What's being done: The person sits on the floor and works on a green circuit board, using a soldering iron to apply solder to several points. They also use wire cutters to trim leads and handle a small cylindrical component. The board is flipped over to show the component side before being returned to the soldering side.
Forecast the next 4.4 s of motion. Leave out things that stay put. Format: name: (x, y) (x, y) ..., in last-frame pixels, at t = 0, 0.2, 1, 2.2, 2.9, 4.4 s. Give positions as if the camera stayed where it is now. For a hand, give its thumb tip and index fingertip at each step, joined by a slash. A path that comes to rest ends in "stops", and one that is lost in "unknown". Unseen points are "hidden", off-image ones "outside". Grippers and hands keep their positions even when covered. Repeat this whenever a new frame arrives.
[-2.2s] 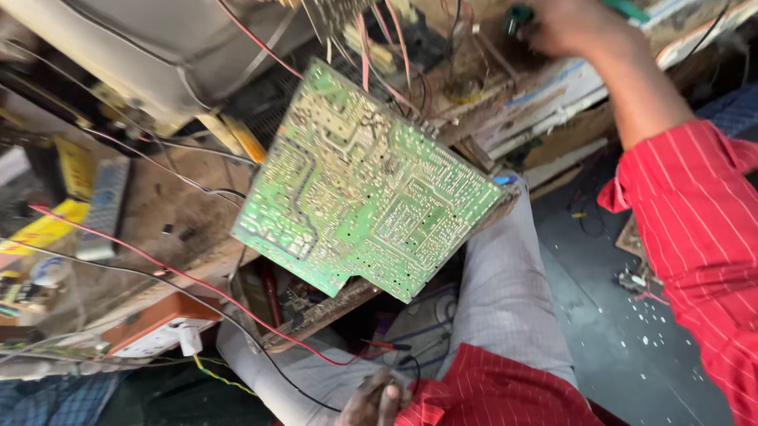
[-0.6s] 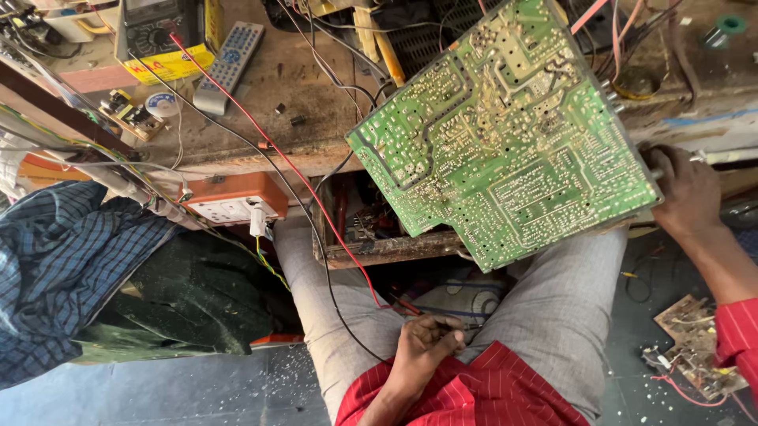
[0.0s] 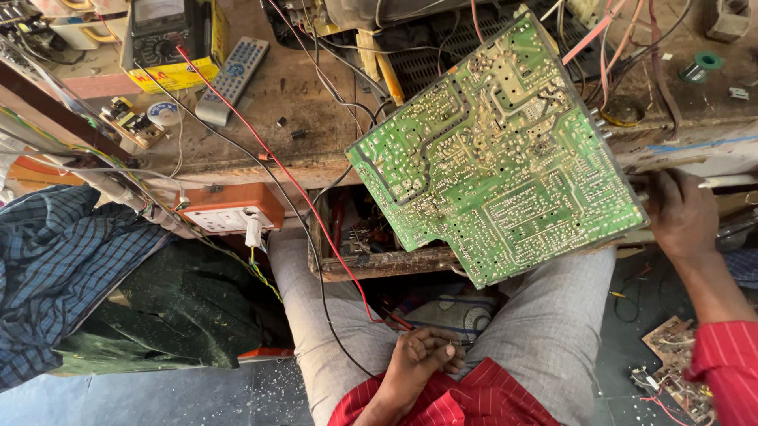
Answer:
right hand: (648, 183)/(650, 169) (644, 197)/(638, 173) (652, 200)/(648, 164) (590, 342)/(591, 328) (471, 358)/(465, 345) (472, 367)/(463, 348)

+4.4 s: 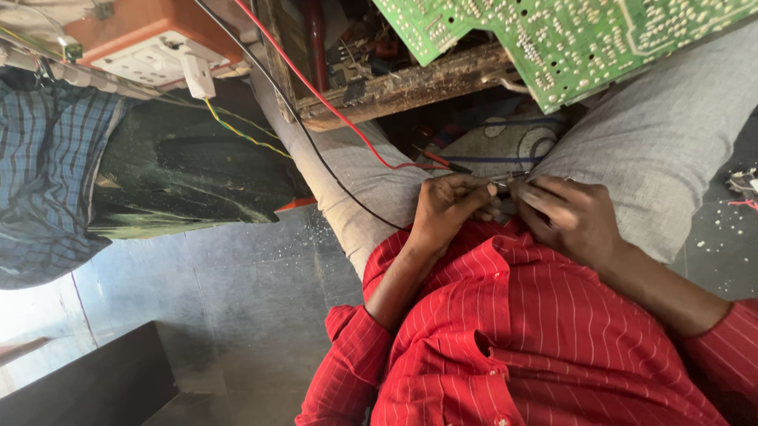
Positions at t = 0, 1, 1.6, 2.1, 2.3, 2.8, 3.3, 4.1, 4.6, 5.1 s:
thin metal tweezers: (513, 188) (514, 179) (510, 173) (507, 184) (516, 176) (507, 177) (511, 180) (513, 178) (517, 178) (507, 185)

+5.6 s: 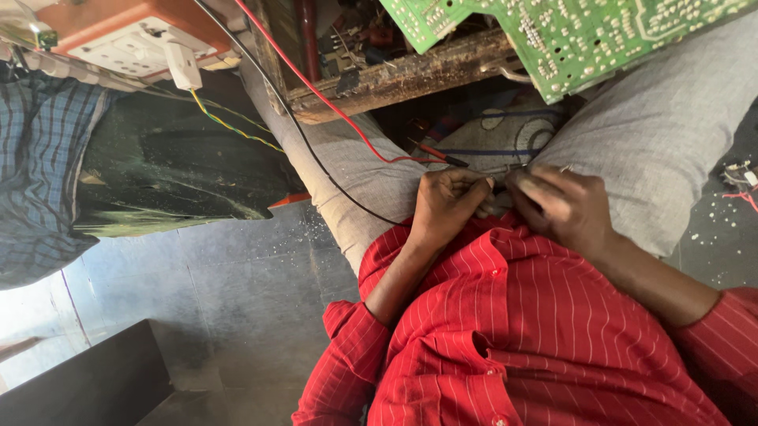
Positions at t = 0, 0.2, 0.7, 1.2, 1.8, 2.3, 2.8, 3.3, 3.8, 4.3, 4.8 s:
right hand: (510, 192)/(512, 177) (514, 185)/(511, 174) (516, 181)/(517, 172) (511, 187)/(511, 176) (510, 186)/(512, 175) (516, 182)/(517, 169) (513, 181)/(517, 168) (516, 178)/(518, 170) (517, 184)/(515, 174) (518, 178)/(525, 170) (504, 186)/(511, 182)

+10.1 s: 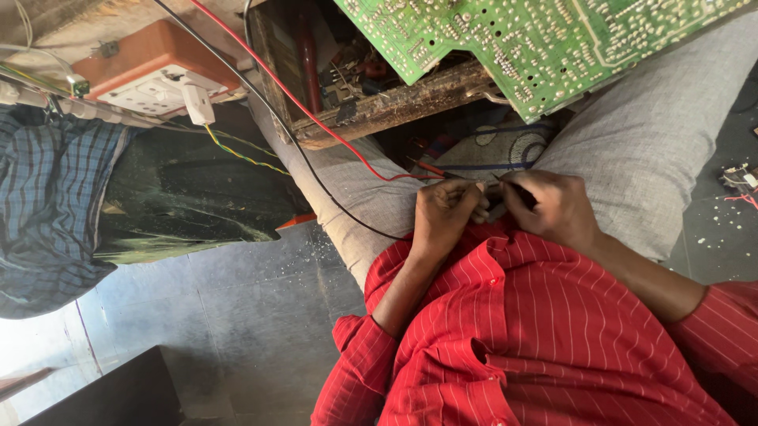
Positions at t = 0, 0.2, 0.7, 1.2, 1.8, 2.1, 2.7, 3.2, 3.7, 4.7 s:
thin metal tweezers: (503, 181) (506, 182) (498, 186) (519, 170) (515, 180) (513, 178) (511, 177) (515, 173) (515, 176) (511, 179)

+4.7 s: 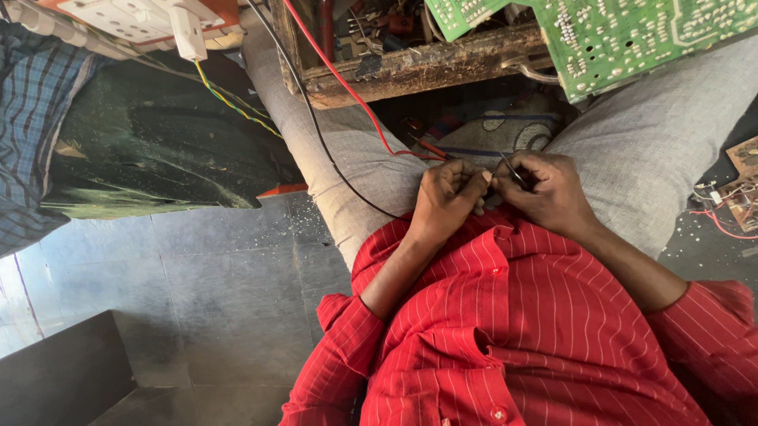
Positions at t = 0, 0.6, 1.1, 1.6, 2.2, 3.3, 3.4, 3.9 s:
small black cylindrical component: (491, 180) (490, 180) (488, 179) (488, 178) (491, 175) (479, 162) stops
thin metal tweezers: (514, 170) (519, 170) (516, 169) (513, 169) (516, 165) (491, 165) (495, 161) (489, 169)
left hand: (488, 174)/(487, 180) (484, 174)/(486, 177) (483, 173)/(485, 177) (482, 171)/(484, 175) (484, 170)/(487, 170) (468, 163)/(475, 159) stops
right hand: (498, 178)/(502, 179) (499, 179)/(495, 170) (498, 180)/(494, 172) (497, 178)/(494, 172) (499, 173)/(497, 170) (489, 175)/(483, 161) (495, 167)/(486, 155) (490, 181)/(485, 166)

